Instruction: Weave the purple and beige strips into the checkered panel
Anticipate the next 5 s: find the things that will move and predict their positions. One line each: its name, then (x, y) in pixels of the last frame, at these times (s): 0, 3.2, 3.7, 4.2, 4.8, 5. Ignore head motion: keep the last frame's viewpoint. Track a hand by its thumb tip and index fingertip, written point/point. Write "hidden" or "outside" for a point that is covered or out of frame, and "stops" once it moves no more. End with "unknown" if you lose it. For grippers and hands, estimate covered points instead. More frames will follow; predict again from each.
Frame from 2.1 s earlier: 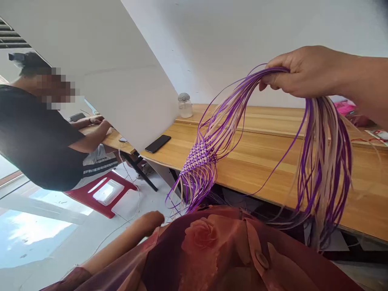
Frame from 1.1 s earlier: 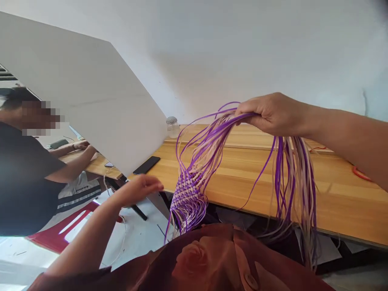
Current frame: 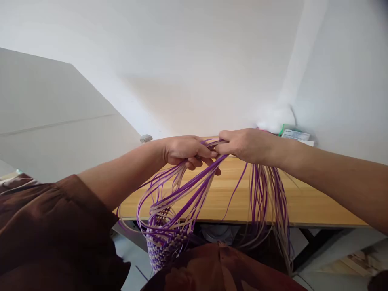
purple and beige woven panel with long strips: (165, 238) hidden hidden (198, 172) stops

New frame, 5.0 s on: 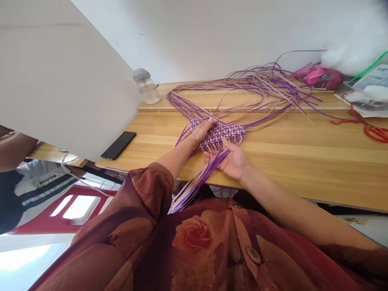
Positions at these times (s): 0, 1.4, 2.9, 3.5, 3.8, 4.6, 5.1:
purple and beige woven panel with long strips: (216, 133) (220, 137) (225, 146) (227, 147) stops
left hand: (212, 118)/(219, 124) (229, 133)/(224, 128) (149, 200)/(159, 187) (168, 187)/(182, 187) (168, 173)/(182, 172) (81, 201)/(82, 199) unknown

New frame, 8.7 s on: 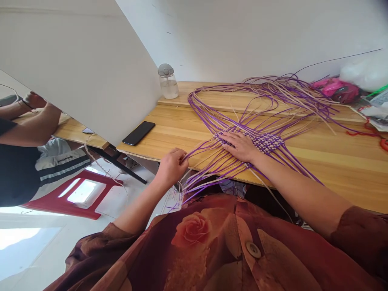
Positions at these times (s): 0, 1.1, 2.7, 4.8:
left hand: (184, 159)/(186, 163) (127, 172)/(125, 174) (141, 201)/(137, 205) unknown

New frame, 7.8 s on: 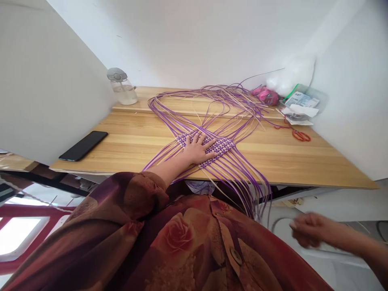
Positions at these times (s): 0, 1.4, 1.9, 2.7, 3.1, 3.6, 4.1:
left hand: (217, 153)/(215, 140) (204, 155)/(198, 140) (216, 163)/(201, 142) (215, 168)/(200, 142) (214, 167)/(201, 142) (210, 164)/(200, 141) (208, 161)/(199, 140)
right hand: (292, 227)/(298, 241) (205, 139)/(212, 129) (203, 145)/(208, 135) (203, 146)/(208, 136) (212, 142)/(215, 132) (247, 146)/(245, 137) (248, 153)/(244, 151)

